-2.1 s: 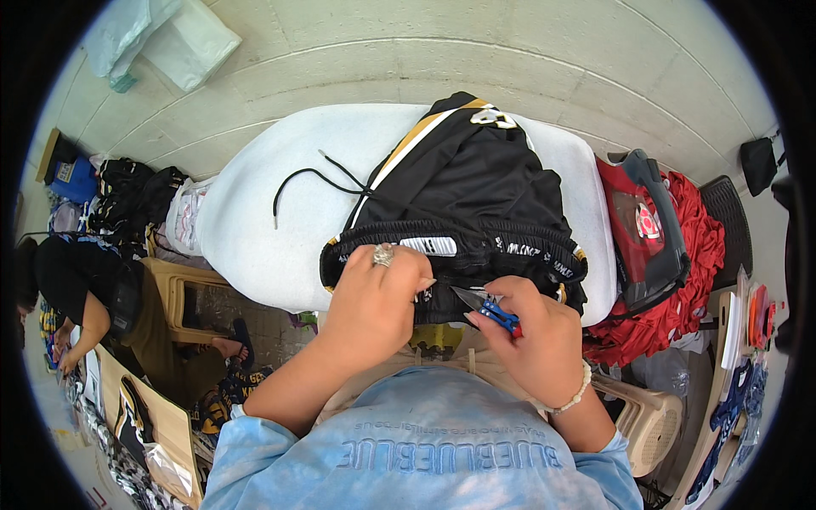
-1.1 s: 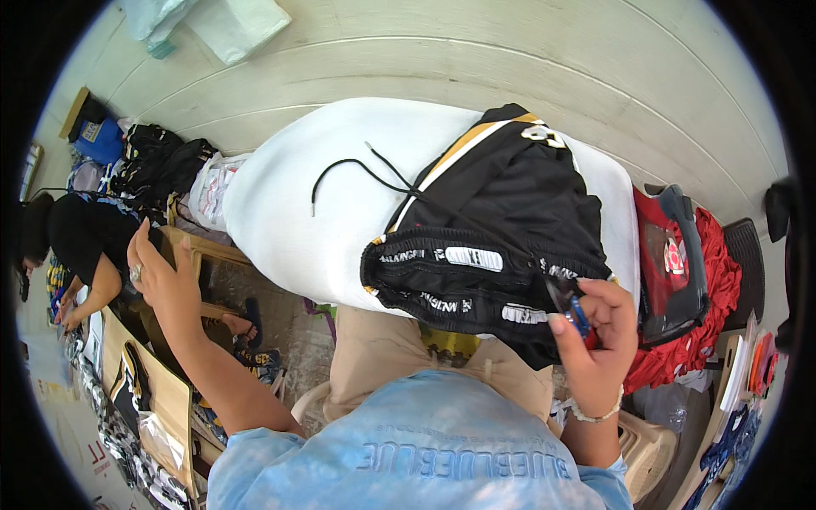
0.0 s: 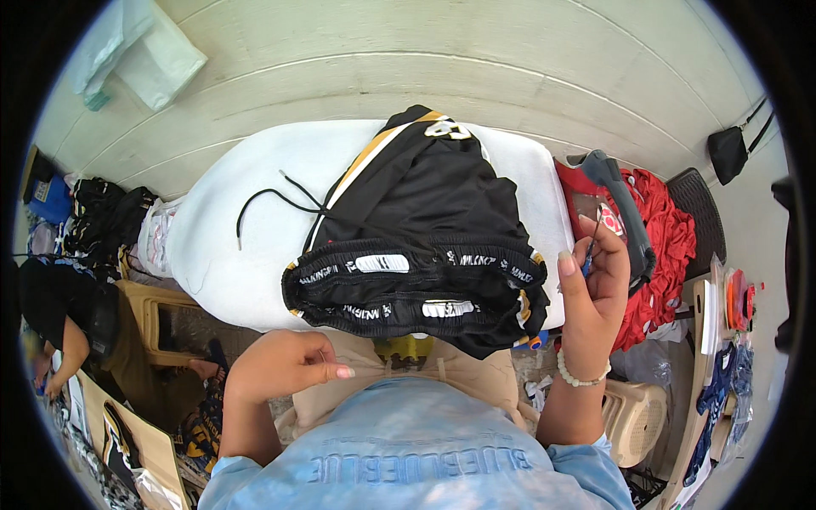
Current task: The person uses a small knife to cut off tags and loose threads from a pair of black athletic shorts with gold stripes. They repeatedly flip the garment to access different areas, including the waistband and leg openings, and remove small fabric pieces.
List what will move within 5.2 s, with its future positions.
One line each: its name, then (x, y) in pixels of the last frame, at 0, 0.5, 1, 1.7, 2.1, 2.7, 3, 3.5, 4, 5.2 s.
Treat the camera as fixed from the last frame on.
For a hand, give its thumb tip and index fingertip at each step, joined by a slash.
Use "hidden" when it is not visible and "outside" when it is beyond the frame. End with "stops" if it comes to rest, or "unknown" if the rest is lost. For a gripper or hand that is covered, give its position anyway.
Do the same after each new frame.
black shorts with gold stripes: (421, 227) (418, 227) (441, 238) (420, 113) (391, 218) (392, 216) (391, 216) (386, 216) (386, 216) (386, 227)
blue and red thread snips: (590, 255) (553, 274) (535, 251) (626, 180) (538, 305) (536, 317) (532, 317) (543, 311) (545, 310) (549, 283)
left hand: (345, 373)/(324, 369) (377, 367)/(376, 338) (417, 174)/(401, 140) (202, 185)/(222, 128) (293, 322)/(299, 286) (308, 326)/(319, 292) (307, 326)/(320, 293) (310, 325)/(296, 270) (310, 325)/(292, 267) (306, 297)/(296, 286)
right hand: (556, 261)/(582, 226) (514, 280)/(551, 287) (500, 254)/(539, 238) (613, 177)/(626, 157) (536, 303)/(537, 289) (537, 309)/(530, 280) (533, 311)/(524, 281) (533, 309)/(536, 273) (535, 306)/(538, 271) (515, 283)/(526, 267)

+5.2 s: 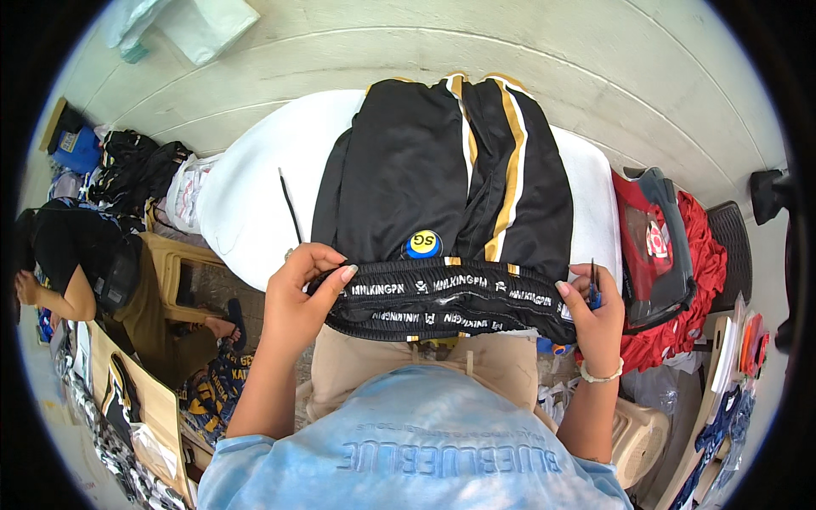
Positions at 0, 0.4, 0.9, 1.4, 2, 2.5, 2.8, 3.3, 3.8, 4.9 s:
black shorts with gold stripes: (444, 210) (442, 213) (443, 213) (444, 211) (443, 210) (443, 210) (443, 210) (465, 197) (461, 206) (442, 206)
blue and red thread snips: (593, 293) (606, 307) (498, 323) (477, 319) (542, 350) (531, 347) (493, 354) (403, 342) (422, 321) (471, 295)
left hand: (346, 271)/(338, 259) (414, 308)/(418, 287) (417, 289)/(426, 281) (405, 283)/(429, 274) (175, 241)/(145, 218) (279, 272)/(279, 249) (391, 305)/(394, 289) (345, 279)/(351, 277) (357, 274)/(356, 273) (277, 238)/(269, 209)
right hand: (560, 287)/(572, 273) (574, 293)/(589, 279) (478, 342)/(502, 312) (461, 329)/(482, 310) (522, 373)/(535, 339) (510, 372)/(523, 335) (470, 378)/(481, 341) (402, 362)/(419, 328) (407, 342)/(437, 314) (450, 314)/(476, 271)

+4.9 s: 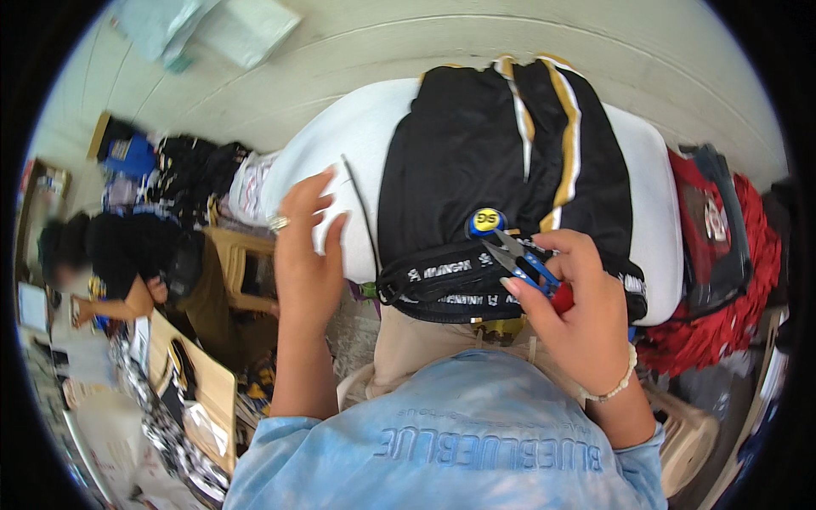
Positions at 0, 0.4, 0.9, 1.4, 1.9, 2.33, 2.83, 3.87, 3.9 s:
blue and red thread snips: (533, 270) (528, 279) (532, 286) (529, 286) (528, 294) (507, 313) (501, 308) (652, 321) (654, 321)
left hand: (341, 219)/(333, 191) (442, 300)/(444, 276) (452, 287)/(450, 269) (442, 281)/(447, 275) (415, 265)/(429, 254) (444, 306)/(441, 259) (444, 301)/(438, 258) (513, 281)/(519, 226) (512, 282)/(520, 226)
right hand: (512, 289)/(537, 245) (510, 294)/(533, 255) (516, 300)/(538, 264) (513, 302)/(535, 263) (512, 312)/(530, 274) (487, 330)/(507, 293) (483, 319)/(503, 288) (617, 323)/(638, 275) (619, 322)/(641, 272)

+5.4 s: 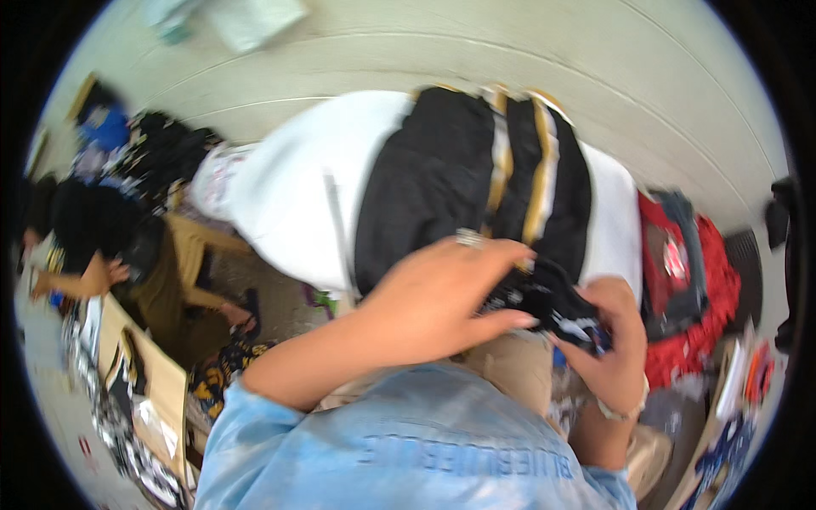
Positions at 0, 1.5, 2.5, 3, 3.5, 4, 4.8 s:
black shorts with gold stripes: (478, 204) (521, 193) (496, 193) stops
blue and red thread snips: (599, 338) (643, 249) (627, 247) (633, 253) (637, 256) (638, 256) (631, 258)
left hand: (520, 328)/(521, 261) (438, 237)/(431, 224) (361, 189)/(366, 206) (365, 194)/(370, 210) (368, 191)/(376, 209) (362, 184)/(380, 207) (349, 184)/(359, 211)
right hand: (554, 341)/(578, 296) (624, 251)/(635, 223) (607, 236)/(605, 235) (617, 247)/(613, 244) (620, 247)/(615, 244) (620, 246)/(616, 244) (612, 248)/(607, 241)

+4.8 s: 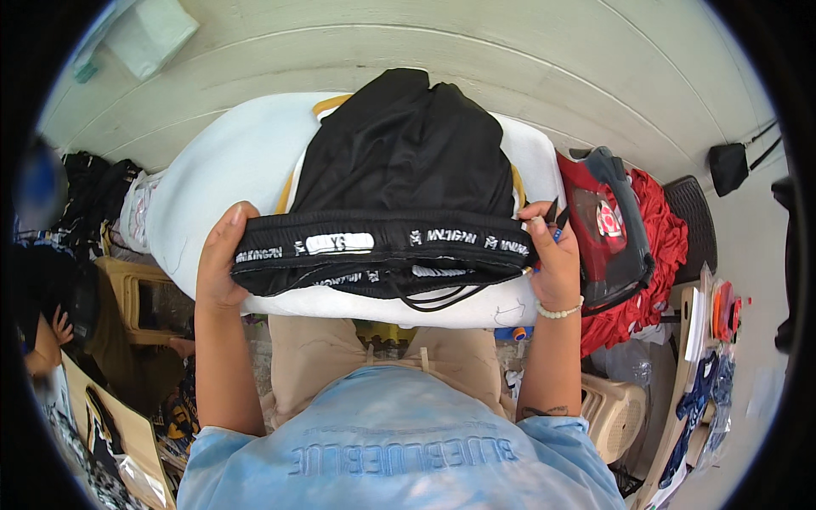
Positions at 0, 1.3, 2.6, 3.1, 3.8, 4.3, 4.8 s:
black shorts with gold stripes: (398, 185) (387, 112) (385, 202) stops
blue and red thread snips: (556, 228) (549, 84) (550, 290) (553, 306) (523, 295) (498, 253) (492, 252)
left hand: (238, 205)/(254, 229) outside (267, 303)/(285, 275) (288, 312)/(291, 285) (335, 311)/(353, 292) (364, 291)/(376, 282) (368, 300)/(377, 277)
right hand: (532, 220)/(525, 214) (519, 93)/(542, 67) (535, 288)/(551, 271) (529, 297)/(548, 293) (502, 317)/(506, 264) (469, 258)/(469, 241) (463, 264)/(468, 238)

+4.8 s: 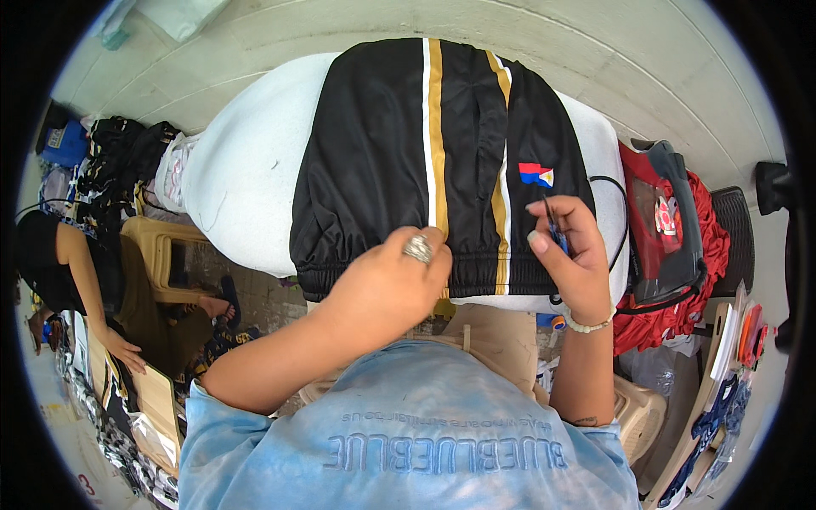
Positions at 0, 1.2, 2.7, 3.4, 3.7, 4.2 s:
blue and red thread snips: (556, 233) (493, 284) (485, 277) (571, 243) stops
left hand: (421, 270)/(434, 247) (418, 261)/(431, 247) (421, 258)/(428, 252) (200, 193)/(201, 193) (206, 193)/(201, 175) (346, 244)/(347, 223)
right hand: (526, 242)/(533, 215) (471, 301)/(489, 270) (467, 286)/(484, 271) (564, 256)/(569, 233) (564, 254)/(564, 234) (565, 255)/(568, 221)

